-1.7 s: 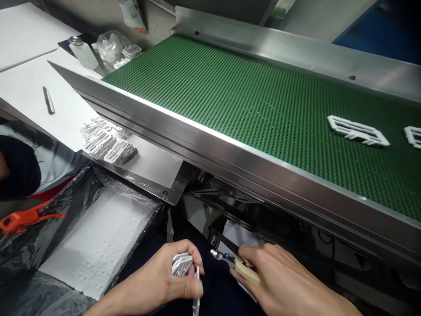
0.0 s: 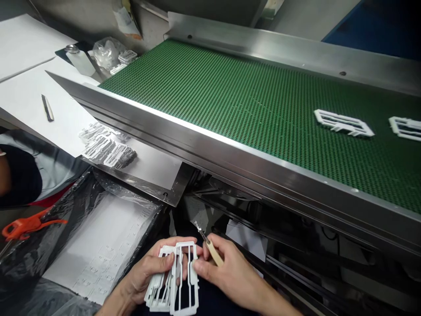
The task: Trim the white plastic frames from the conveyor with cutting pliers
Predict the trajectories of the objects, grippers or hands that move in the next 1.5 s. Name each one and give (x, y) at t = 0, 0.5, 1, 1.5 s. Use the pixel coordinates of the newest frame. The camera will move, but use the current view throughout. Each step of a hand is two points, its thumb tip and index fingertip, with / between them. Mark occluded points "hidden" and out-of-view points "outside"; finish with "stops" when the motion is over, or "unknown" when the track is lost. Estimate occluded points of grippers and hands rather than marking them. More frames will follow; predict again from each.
cutting pliers with beige handles: (210, 246) (213, 231) (176, 238) (164, 161)
stack of white plastic frames: (160, 283) (162, 261) (160, 261) (132, 246)
single white plastic frame: (185, 278) (190, 253) hidden hidden
left hand: (176, 257)/(190, 240) (162, 220)/(180, 224) (155, 227)/(161, 225) (128, 214)/(137, 212)
right hand: (196, 257)/(209, 258) (195, 242)/(205, 243) (169, 244)/(172, 244) (158, 163)/(164, 156)

